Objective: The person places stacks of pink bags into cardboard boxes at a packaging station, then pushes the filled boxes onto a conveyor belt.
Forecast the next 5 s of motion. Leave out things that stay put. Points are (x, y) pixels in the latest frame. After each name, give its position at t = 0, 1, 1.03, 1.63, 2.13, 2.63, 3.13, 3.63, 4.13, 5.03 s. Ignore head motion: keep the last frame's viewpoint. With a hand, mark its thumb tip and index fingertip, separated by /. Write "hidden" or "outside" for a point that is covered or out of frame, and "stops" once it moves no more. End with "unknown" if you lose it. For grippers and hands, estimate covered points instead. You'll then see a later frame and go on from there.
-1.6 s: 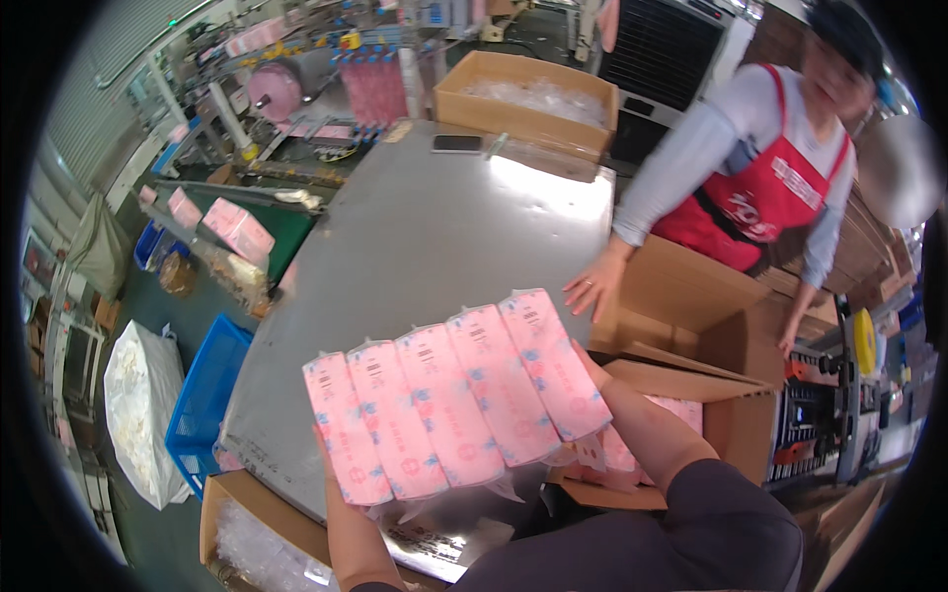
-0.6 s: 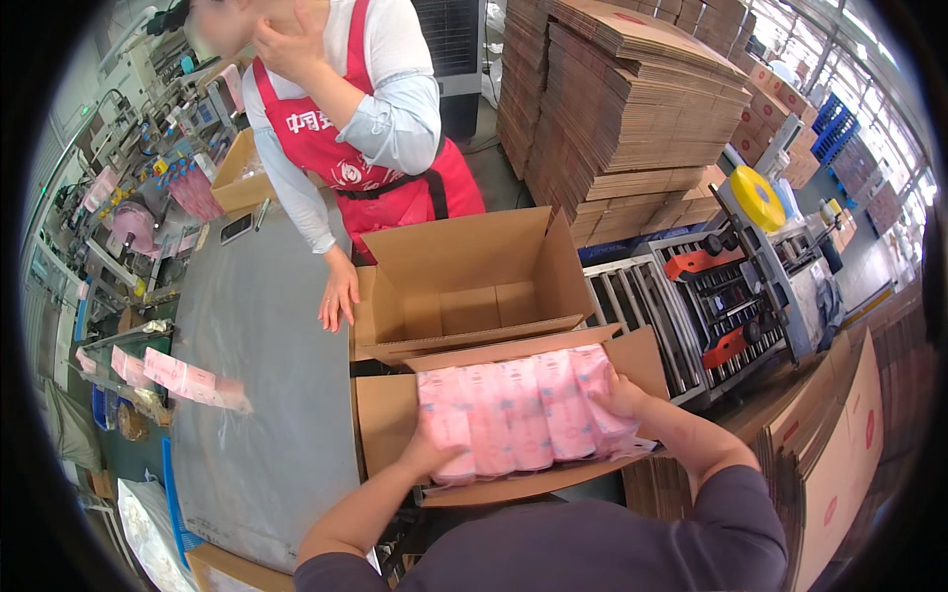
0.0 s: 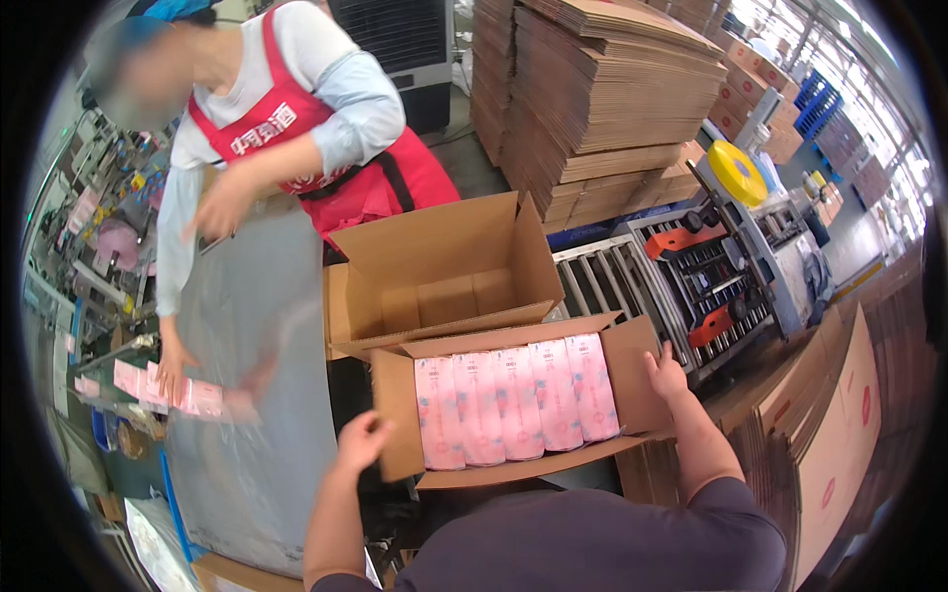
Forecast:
brown cardboard box: (515, 406) (544, 383) (554, 378) (675, 282) (707, 273) (741, 296) (741, 296) hidden hidden hidden
brown cardboard box: (837, 437) (837, 437) (837, 437) (837, 437) (837, 437) (839, 448) (837, 441) (543, 401) (486, 434) (515, 413)
left hand: (401, 435)/(388, 413) (452, 418)/(435, 411) (462, 419)/(446, 413) (613, 309)/(595, 306) (496, 431)/(495, 445) (462, 402)/(462, 411) (442, 422)/(438, 414) (381, 464)/(355, 456) (452, 500)/(443, 482) (498, 443)/(480, 404)
right hand: (637, 358)/(656, 333) (570, 396)/(572, 368) (577, 388)/(578, 361) (670, 291)/(677, 277) (664, 336)/(672, 327) (788, 472)/(817, 465) (797, 491)/(801, 503) (751, 353)/(766, 331) (606, 373)/(608, 349) (541, 340)/(528, 319)

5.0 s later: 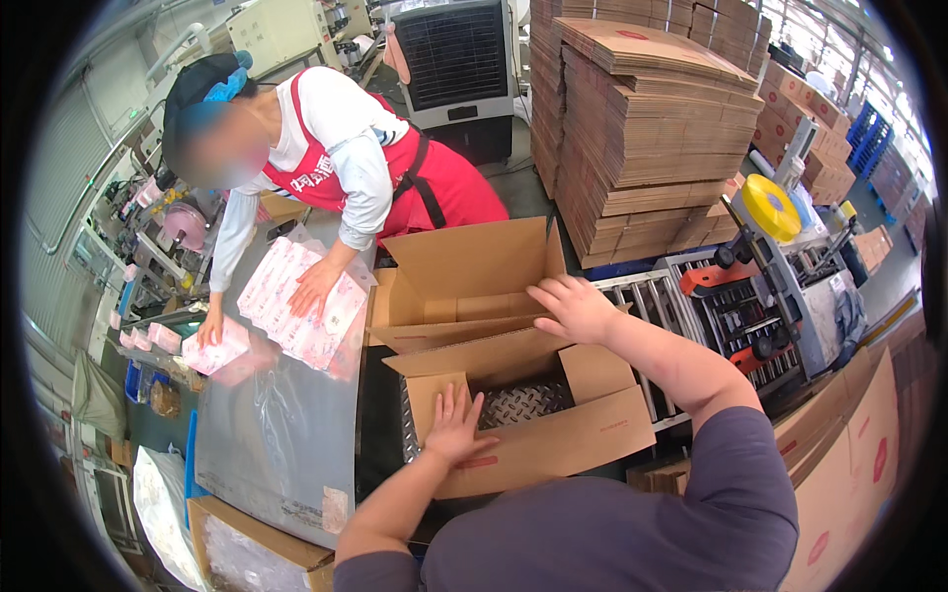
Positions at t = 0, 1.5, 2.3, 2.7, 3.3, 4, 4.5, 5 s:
brown cardboard box: (518, 414) (582, 400) (479, 410) (454, 402) (491, 387) (501, 384) (512, 390) (490, 412)
small clear plastic piece: hidden hidden hidden (305, 581) (331, 578) outside (264, 557) (507, 427)
left hand: (495, 436)/(484, 396) (464, 434)/(459, 429) (376, 456)/(392, 451) (365, 461)/(358, 448) (342, 585)/(333, 583) (287, 587)/(294, 590) (261, 558)/(268, 559) (459, 452)/(463, 427)
right hand: (539, 343)/(534, 324) (681, 361)/(695, 354) (619, 386)/(632, 364) (563, 410)/(568, 373) (564, 412)/(565, 383) (581, 412)/(581, 394) (614, 415)/(613, 407) (583, 426)/(595, 422)

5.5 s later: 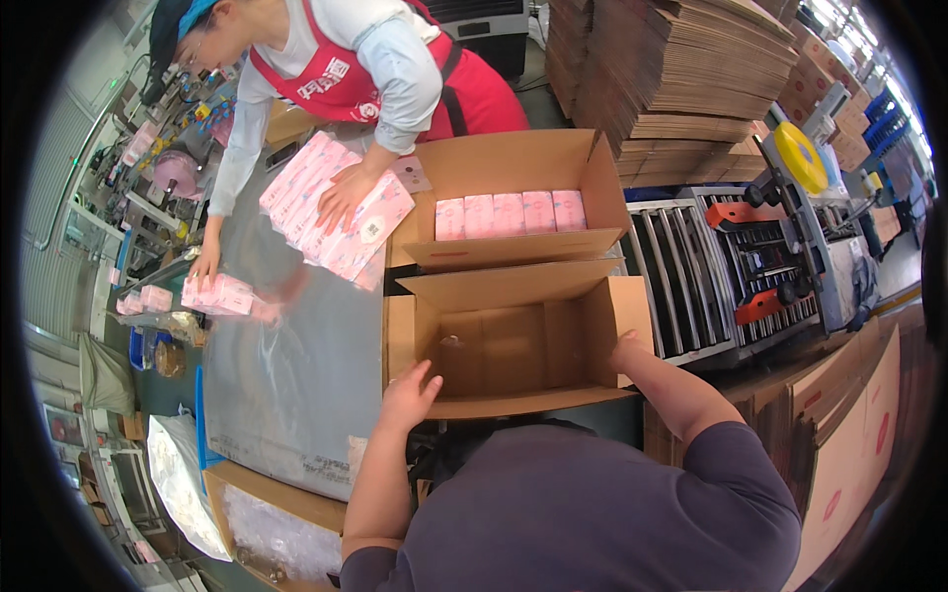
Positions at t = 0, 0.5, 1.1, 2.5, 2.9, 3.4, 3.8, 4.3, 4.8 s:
brown cardboard box: (515, 340) (518, 337) (495, 321) stops
pink tissue bag: hidden (155, 308) (155, 308) (224, 316) (243, 321) (242, 314) (252, 306) (254, 310) (268, 306)
pink tissue bag: hidden hidden (121, 315) (189, 308) (226, 342) (235, 332) stops
pink tissue bag: hidden hidden hidden (137, 303) (137, 303) (195, 294) (237, 339) (226, 355) (226, 355)
pink tissue bag: hidden hidden hidden (89, 327) (89, 327) (89, 327) (89, 327) (89, 327) (206, 343)
left hand: (440, 383)/(426, 364) (437, 397)/(436, 399) (310, 352)/(293, 337) (262, 288)/(255, 283) (320, 341)/(290, 328) (241, 267)/(226, 260) (307, 374)/(299, 355) (233, 273)/(218, 268) (275, 361)/(270, 359)
right hand: (617, 351)/(631, 346) (645, 357)/(634, 346) (457, 372)/(450, 362) (321, 314)/(310, 275) (323, 327)/(317, 295) (318, 337)/(308, 309) stops

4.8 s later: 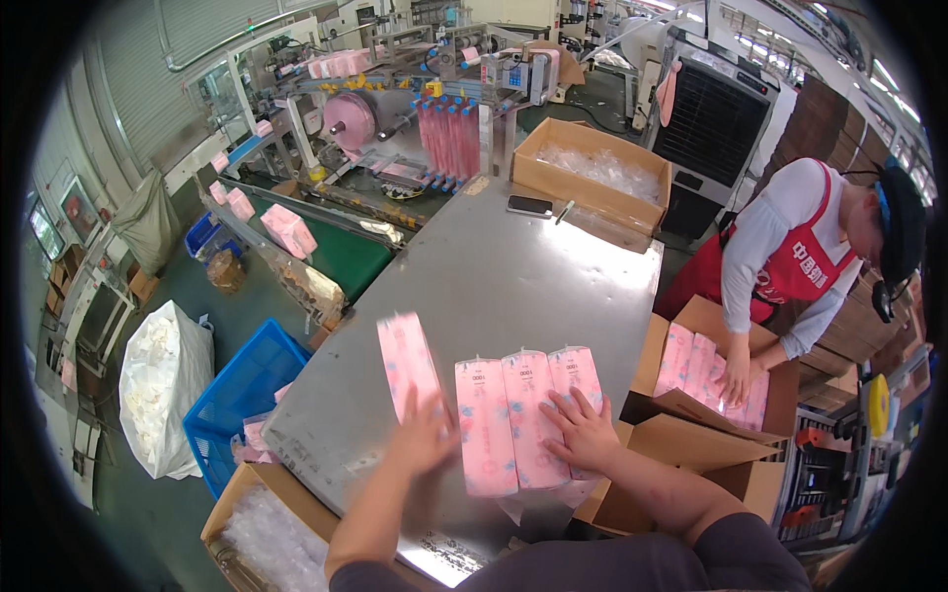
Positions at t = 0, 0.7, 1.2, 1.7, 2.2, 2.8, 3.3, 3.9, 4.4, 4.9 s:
pink tissue bag: (579, 407) (589, 416) (595, 422) (608, 421) (822, 513) (704, 507) (699, 509) hidden hidden hidden
pink tissue bag: (535, 417) (535, 417) (535, 417) (573, 430) (793, 514) (682, 500) (674, 503) hidden hidden hidden
pink tissue bag: (486, 426) (486, 426) (486, 426) (521, 449) (750, 511) (656, 494) (648, 497) hidden hidden hidden
pink tissue bag: (413, 377) (447, 449) (447, 449) (457, 459) (682, 510) (621, 489) (623, 490) hidden hidden hidden
pink tissue bag: (289, 231) (357, 268) (385, 412) (420, 457) (670, 493) (617, 471) (628, 486) hidden hidden hidden
pink tissue bag: hidden (504, 330) (504, 330) (504, 330) (504, 330) (504, 330) (504, 330) (574, 396) (560, 355) (558, 352)
pink tissue bag: hidden hidden hidden (435, 270) (435, 270) (435, 270) (435, 270) (403, 291) (534, 377) (534, 377)
pink tissue bag: hidden hidden hidden hidden hidden hidden (354, 247) (354, 247) (354, 247) (475, 364)
left hand: (463, 430)/(449, 420) (451, 298)/(422, 273) (413, 465)/(413, 447) (401, 429)/(396, 414) (664, 456)/(668, 462) (596, 527)/(617, 497) (599, 415)/(592, 394) (502, 293)/(476, 278) (495, 307)/(474, 288) (518, 377)/(500, 345)
right hand: (549, 444)/(548, 406) (561, 457)/(560, 421) (595, 425)/(605, 391) (617, 399)/(588, 409) (814, 469)/(791, 470) (679, 538)/(688, 509) (666, 526)/(665, 506) (571, 424)/(592, 376) (560, 386)/(593, 344) (557, 383)/(592, 342)

